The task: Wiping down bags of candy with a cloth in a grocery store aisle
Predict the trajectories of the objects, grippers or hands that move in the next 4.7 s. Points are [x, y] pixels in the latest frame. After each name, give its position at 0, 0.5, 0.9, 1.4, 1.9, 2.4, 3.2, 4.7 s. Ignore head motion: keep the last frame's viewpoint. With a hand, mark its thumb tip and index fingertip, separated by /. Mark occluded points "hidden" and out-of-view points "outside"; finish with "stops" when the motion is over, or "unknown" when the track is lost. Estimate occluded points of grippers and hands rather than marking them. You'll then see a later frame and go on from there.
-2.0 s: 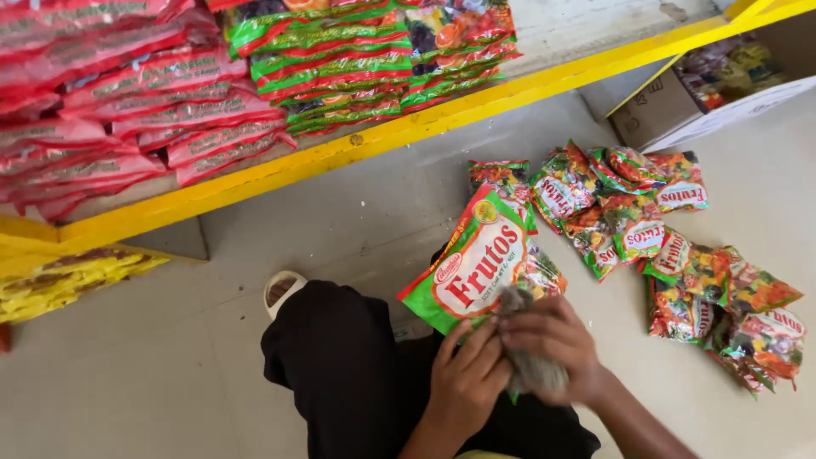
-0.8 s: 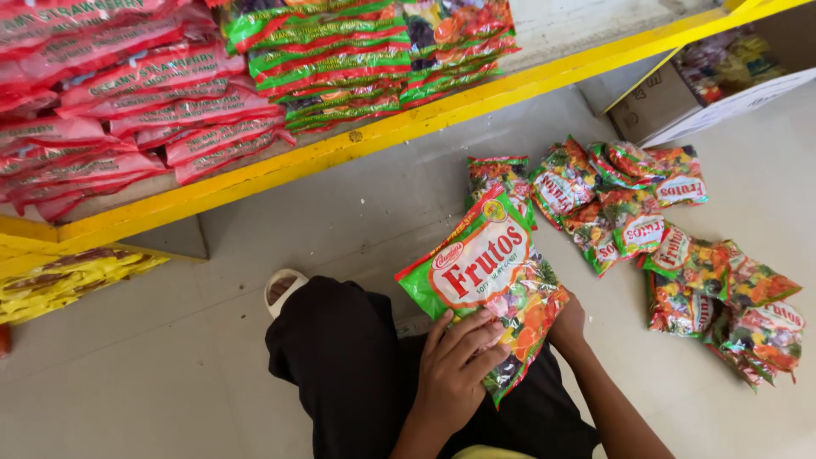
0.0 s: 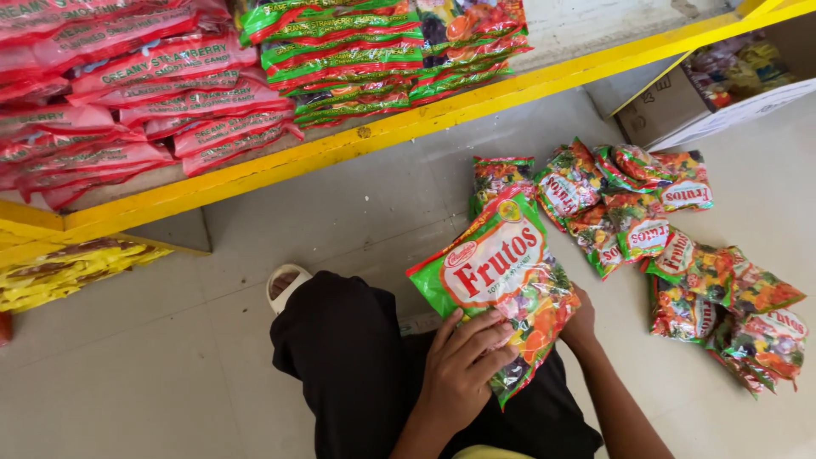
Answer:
green Frutos candy bag: [500, 291] [495, 288] [493, 293] [484, 294] [499, 301] [506, 306] [519, 326] [510, 323]
gray cloth: hidden hidden [600, 287] [516, 308] [479, 304] [545, 202] [552, 222] [565, 314]
left hand: [507, 355]/[512, 353] [504, 355]/[509, 352] [493, 349]/[504, 325] [489, 354]/[488, 319] [484, 359]/[490, 332] [486, 356]/[500, 327] [499, 375]/[507, 349] [499, 372]/[512, 342]
right hand: [544, 289]/[547, 282] [541, 295]/[542, 288] [602, 276]/[602, 270] [501, 309]/[496, 288] [480, 331]/[451, 296] [543, 226]/[543, 194] [539, 214]/[542, 202] [551, 296]/[557, 286]

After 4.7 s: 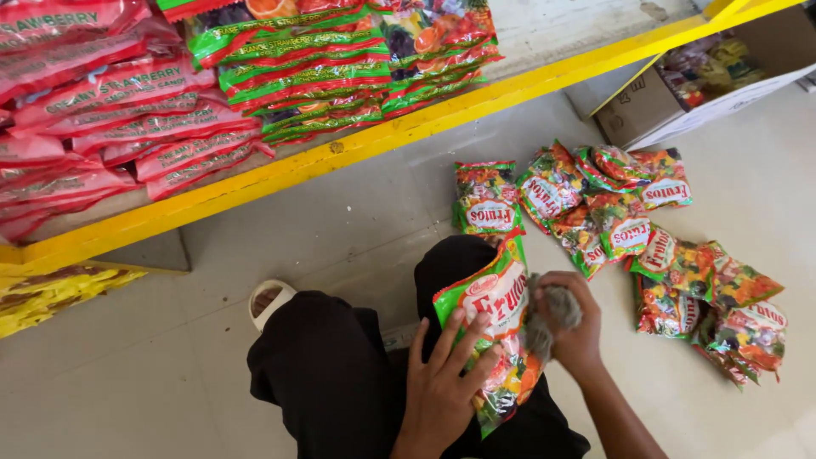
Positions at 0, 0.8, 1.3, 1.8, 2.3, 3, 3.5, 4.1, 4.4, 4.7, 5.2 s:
green Frutos candy bag: [495, 329] [480, 316] [469, 314] [479, 322] [431, 359] [437, 347] stops
gray cloth: [549, 316] [543, 330] [488, 337] [584, 225] [454, 346] [432, 374] [540, 284] [618, 339] [436, 369] [599, 264] [434, 343]
left hand: [485, 378]/[496, 348] [479, 362]/[482, 338] [471, 364]/[469, 356] [467, 363]/[465, 353] [405, 387]/[405, 380] [385, 386]/[384, 390] [386, 379]/[397, 362] [388, 379]/[397, 367] [383, 376]/[388, 374] [392, 377]/[399, 364] [385, 379]/[395, 371]
right hand: [535, 299]/[541, 289] [537, 324]/[536, 296] [472, 349]/[480, 301] [594, 221]/[608, 205] [465, 363]/[446, 319] [437, 439]/[410, 388] [528, 319]/[533, 265] [595, 313]/[569, 295] [449, 418]/[412, 374] [583, 287]/[595, 248] [451, 338]/[447, 319]

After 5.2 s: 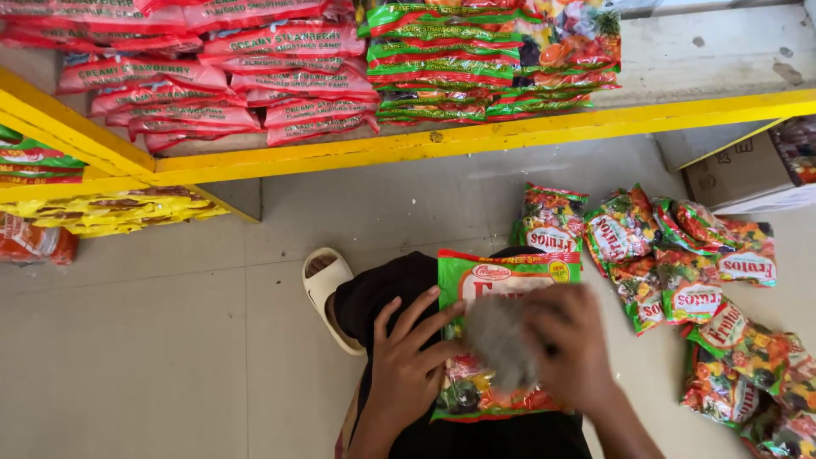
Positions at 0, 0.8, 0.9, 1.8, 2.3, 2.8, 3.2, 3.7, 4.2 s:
gray cloth: [502, 338] [493, 334] [526, 296] [531, 285] [558, 255] [542, 262] [490, 261] [527, 260] [614, 264]
right hand: [519, 337]/[521, 318] [519, 329]/[503, 312] [559, 295]/[543, 278] [497, 294]/[486, 269] [462, 262]/[454, 249] [538, 261]/[539, 245] [483, 250]/[484, 238] [528, 253]/[528, 239] [595, 276]/[594, 258]

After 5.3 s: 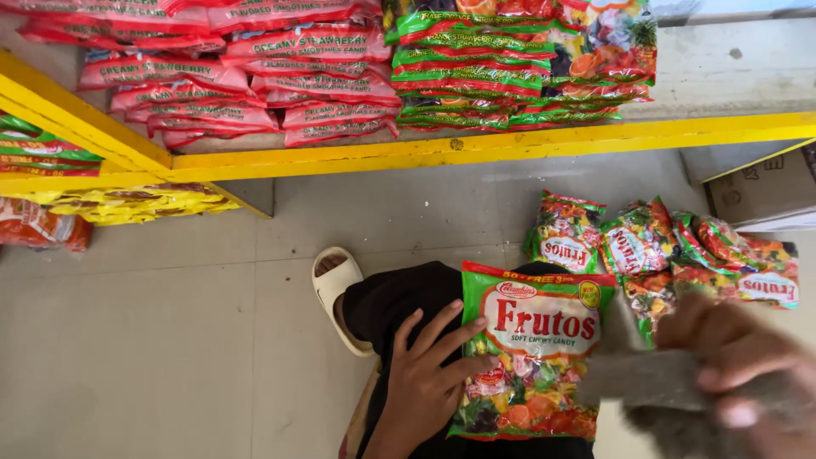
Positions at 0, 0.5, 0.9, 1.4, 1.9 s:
gray cloth: [669, 389] [516, 363] [643, 415] [576, 332] [531, 360]
right hand: [674, 402]/[674, 373] [527, 426]/[543, 354] [662, 386]/[688, 389] [597, 338]/[600, 312] [522, 377]/[517, 342]

